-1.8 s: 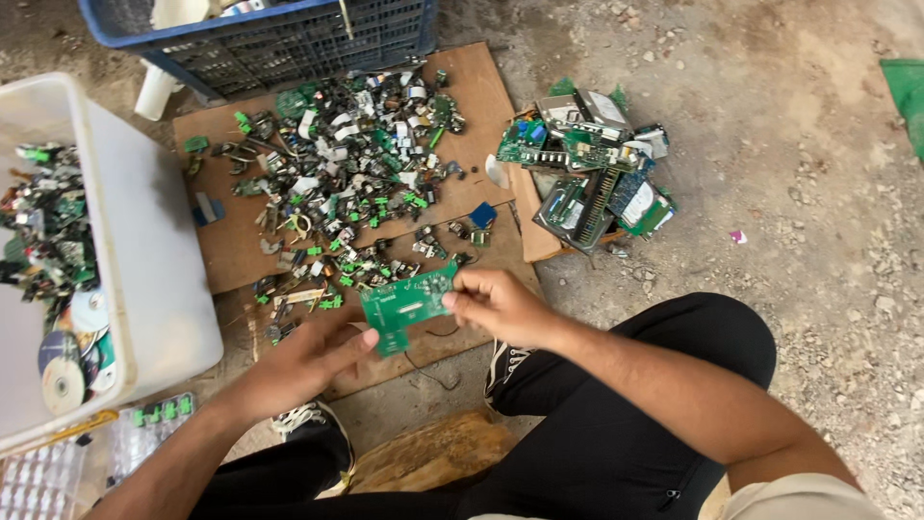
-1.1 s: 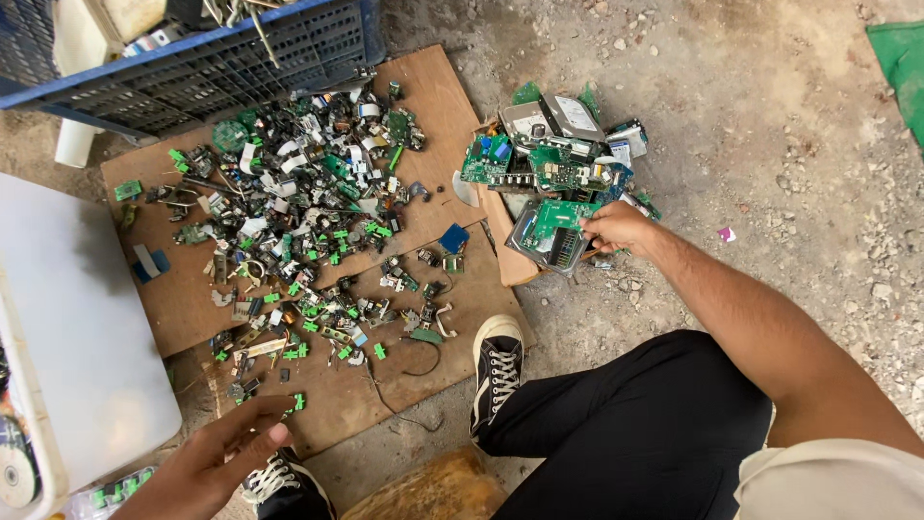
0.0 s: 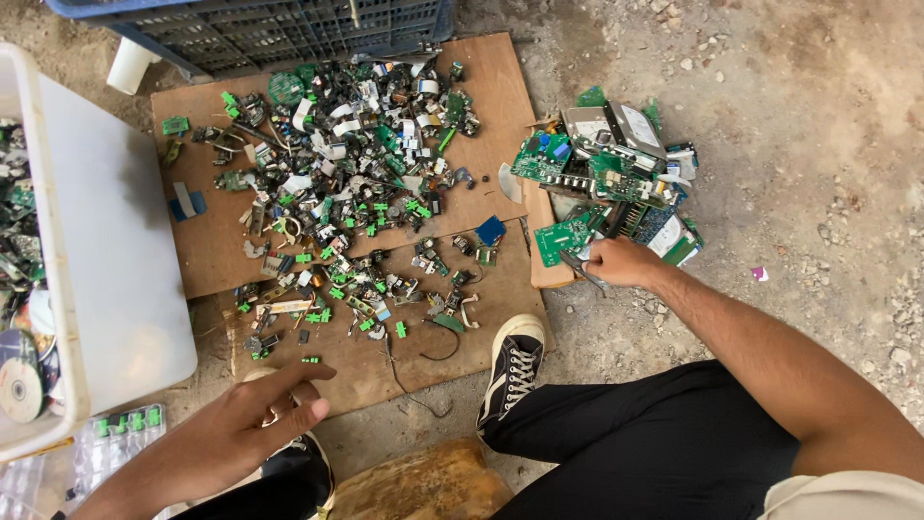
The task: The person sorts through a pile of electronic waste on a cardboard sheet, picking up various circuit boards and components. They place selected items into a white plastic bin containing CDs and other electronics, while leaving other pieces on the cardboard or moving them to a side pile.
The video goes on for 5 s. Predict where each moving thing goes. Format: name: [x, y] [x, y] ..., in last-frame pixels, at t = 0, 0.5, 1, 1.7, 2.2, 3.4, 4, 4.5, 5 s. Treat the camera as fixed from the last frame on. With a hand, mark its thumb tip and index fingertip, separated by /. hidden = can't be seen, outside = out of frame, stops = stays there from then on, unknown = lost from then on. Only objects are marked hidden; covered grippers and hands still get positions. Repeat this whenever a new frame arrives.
small black and silver component: [429, 257] [429, 257] [421, 258] [302, 353] [66, 282] hidden hidden hidden hidden
small dark circuit piece: hidden hidden hidden hidden hidden hidden hidden [285, 245] [259, 307]
left hand: [323, 404]/[338, 378] [292, 393]/[296, 356] [289, 392]/[291, 358] [288, 369]/[297, 364] [61, 286]/[95, 308] [258, 345]/[269, 350] [275, 347]/[284, 354] [271, 336]/[273, 335] [247, 324]/[248, 333]
right hand: [586, 264]/[602, 274] [478, 284]/[479, 284] [428, 270]/[431, 259] [307, 369]/[293, 339] [333, 322]/[328, 277] [361, 294]/[357, 291] [312, 199]/[302, 175] [296, 230]/[279, 241] [281, 285]/[284, 304]

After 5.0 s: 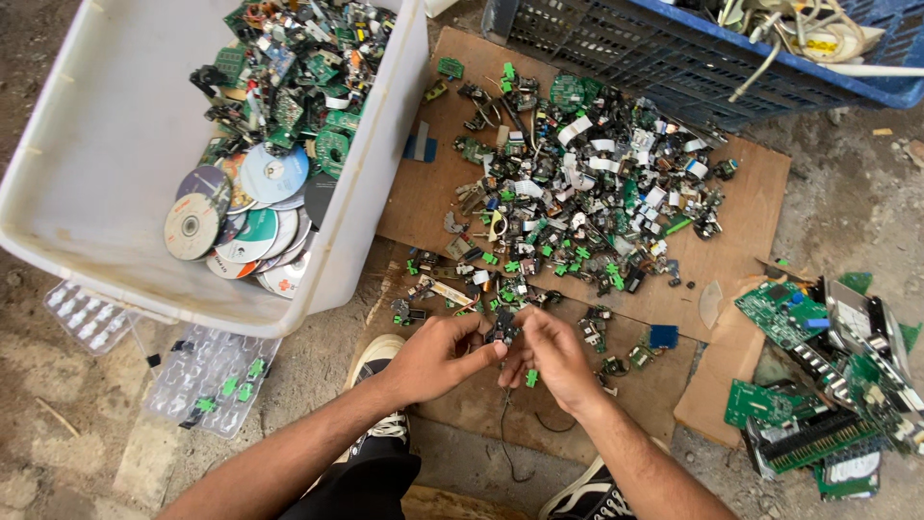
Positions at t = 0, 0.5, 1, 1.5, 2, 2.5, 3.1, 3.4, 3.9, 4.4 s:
small dark circuit piece: [502, 328] [332, 110] hidden hidden hidden hidden hidden hidden hidden hidden
round dark motor component: hidden hidden hidden [575, 274] [572, 265] [522, 318] [434, 207] hidden hidden hidden
left hand: [500, 348]/[484, 351] [342, 122]/[344, 165] [381, 152]/[410, 167] [474, 309]/[456, 333] [476, 308]/[457, 332] [491, 322]/[486, 307] [420, 206]/[436, 212] [328, 38]/[344, 48] [388, 177]/[415, 181] [484, 318]/[493, 327]
right hand: [532, 317]/[512, 330] [522, 314]/[494, 326] [507, 327]/[486, 335] [566, 277]/[580, 265] [562, 268]/[574, 261] [535, 314]/[521, 315] [514, 321]/[507, 302] [513, 338]/[512, 326] [522, 340]/[520, 331] [564, 286]/[573, 269]

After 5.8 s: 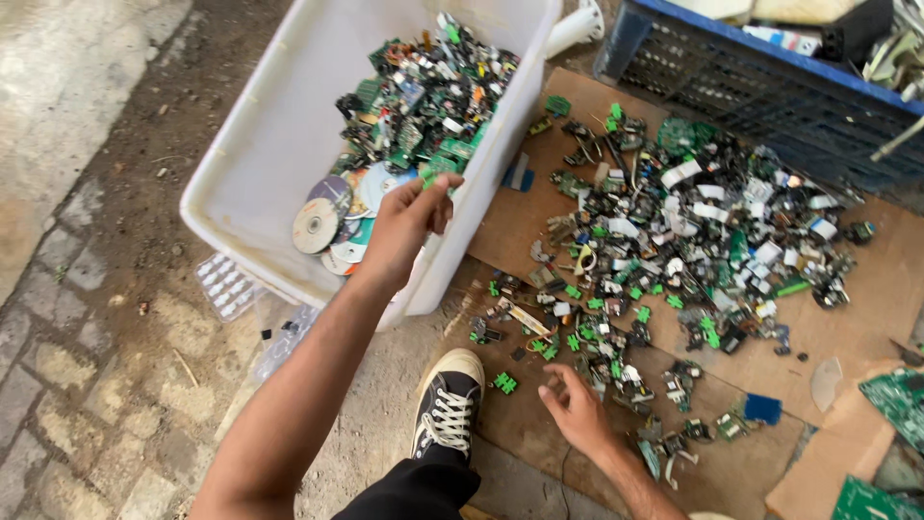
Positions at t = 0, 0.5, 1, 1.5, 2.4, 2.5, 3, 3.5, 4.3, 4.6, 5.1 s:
bright green plastic clip: [430, 175] [391, 187] [355, 198] stops
flat grey metal bracket: hidden hidden hidden hidden [574, 333] [575, 338] [592, 356] hidden hidden hidden hidden
left hand: [446, 178]/[463, 189] [430, 197]/[427, 177] [533, 360]/[537, 363] [538, 355]/[538, 365] [558, 355]/[562, 325] [568, 359]/[573, 315] [578, 371]/[581, 331] [579, 399]/[580, 394] [577, 425]/[576, 418] [570, 423]/[574, 416] [578, 421]/[571, 405]
right hand: [543, 391]/[546, 371] [537, 350]/[538, 345] [576, 263]/[556, 220] [580, 267]/[567, 250] [599, 325]/[595, 328] [582, 341]/[579, 342] [611, 362]/[598, 365] outside/[910, 101] [671, 398]/[672, 395] [623, 395]/[642, 371] [612, 398]/[598, 381]

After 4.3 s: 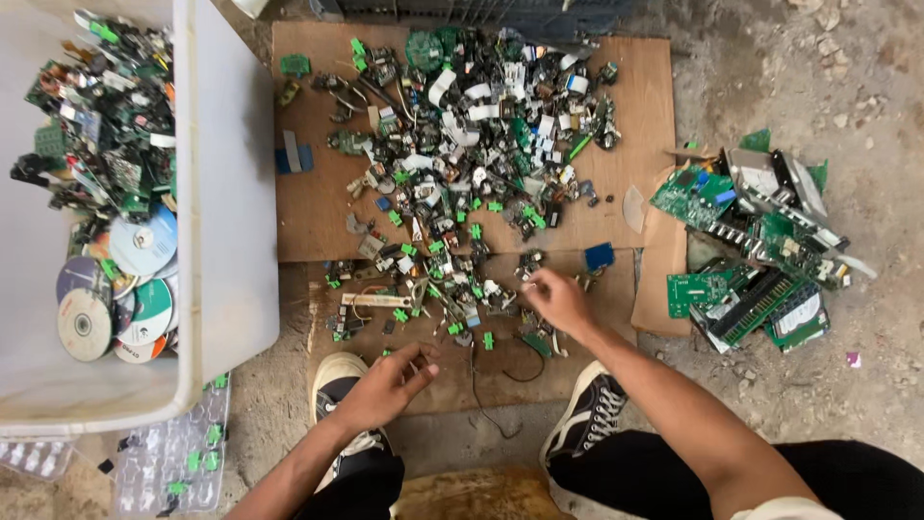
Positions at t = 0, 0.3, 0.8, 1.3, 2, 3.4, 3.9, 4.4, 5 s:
small black square module: hidden hidden [458, 316] [396, 330] [50, 98] hidden hidden hidden hidden
small black and white component: hidden hidden hidden [488, 297] [502, 300] [370, 318] outside hidden hidden
left hand: [437, 368]/[440, 359] [433, 369]/[439, 358] [436, 364]/[429, 352] [405, 340]/[397, 351] [96, 111]/[110, 154] [359, 331]/[369, 354] outside/[48, 129] [290, 301]/[316, 277] [396, 341]/[412, 336]
right hand: [525, 287]/[526, 284] [489, 307]/[495, 277] [471, 320]/[457, 310] [477, 301]/[479, 291] [494, 305]/[510, 310] [455, 298]/[444, 350] [457, 298]/[451, 337] [509, 261]/[511, 268] [606, 215]/[632, 195]

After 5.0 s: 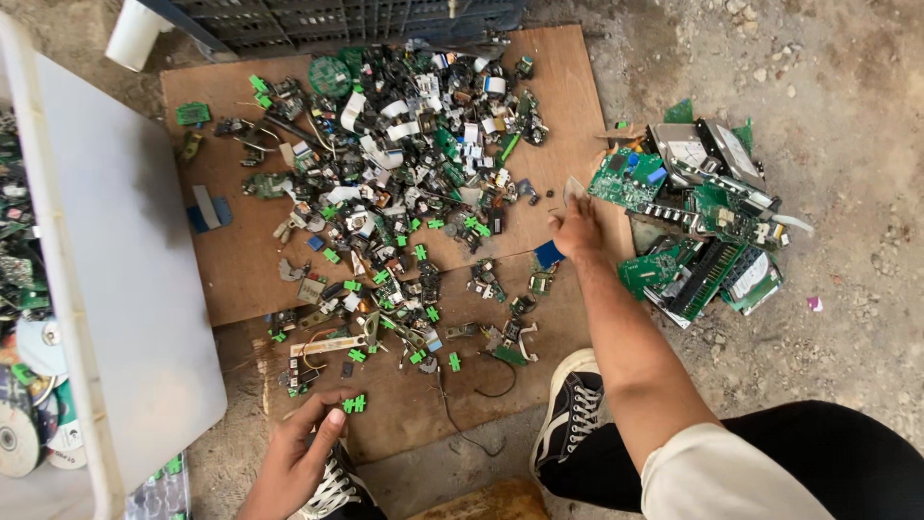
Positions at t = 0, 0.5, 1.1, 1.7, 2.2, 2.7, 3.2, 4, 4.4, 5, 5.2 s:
blue and silver CD fragment: [575, 194] [568, 204] [336, 417] outside hidden hidden hidden hidden hidden hidden hidden
blue square circuit board: [549, 254] [549, 254] [549, 254] [549, 254] [549, 254] [549, 254] [549, 266] [387, 377] [10, 238] [60, 310] [60, 310]
small green board with pale back: [540, 282] [540, 282] [540, 282] [540, 282] [540, 282] [540, 282] [540, 282] [540, 282] [526, 283] [508, 286] [501, 287]
left hand: [340, 410]/[360, 396] [355, 407]/[371, 395] [332, 408]/[333, 423] outside [318, 403]/[325, 421] [385, 414]/[394, 414] [391, 412]/[398, 417] [347, 404]/[345, 421] outside [156, 356]/[139, 327] [257, 376]/[249, 354]
right hand: [551, 217]/[574, 192] [579, 210]/[581, 192] [368, 386]/[355, 359] [439, 295]/[431, 289] [542, 245]/[542, 243] [550, 229]/[554, 225] [555, 278]/[543, 240] [401, 335]/[382, 333] [513, 292]/[518, 259] [520, 290]/[519, 276] [509, 281]/[511, 263]

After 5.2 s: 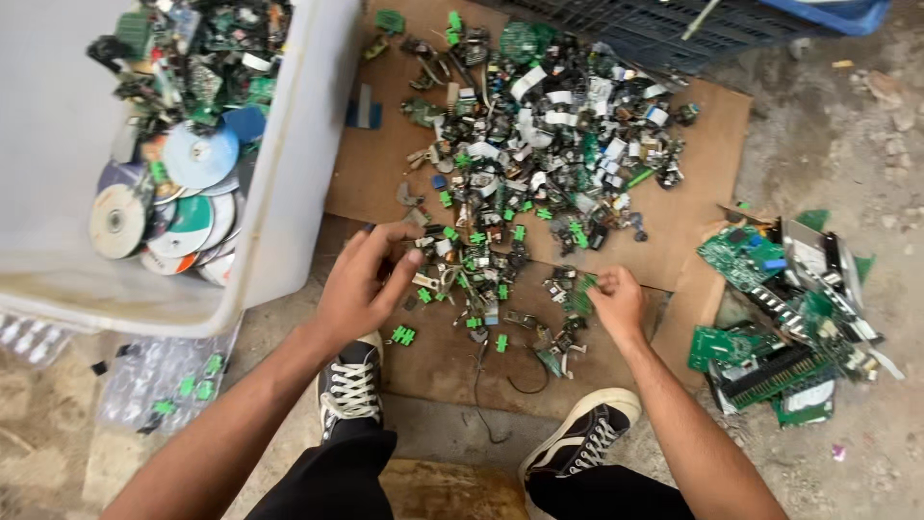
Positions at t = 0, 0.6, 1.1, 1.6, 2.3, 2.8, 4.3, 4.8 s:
small green board with pale back: [580, 293] [492, 317] [430, 263] outside hidden hidden hidden hidden
cream three-socket connector board: [563, 357] hidden hidden hidden [506, 319] [480, 331] [456, 328] [463, 328]
left hand: [417, 259]/[418, 238] [474, 330]/[468, 338] [420, 276]/[418, 296] [181, 31]/[219, 45] [462, 339]/[463, 300] [465, 340]/[448, 342] [453, 319]/[453, 340] [461, 320]/[458, 342]
right hand: [593, 292]/[602, 276] [508, 299]/[520, 275] [495, 304]/[496, 277] [521, 355]/[519, 336] [497, 329]/[502, 310] [498, 324]/[476, 322] [483, 372]/[465, 371] [493, 330]/[471, 317]

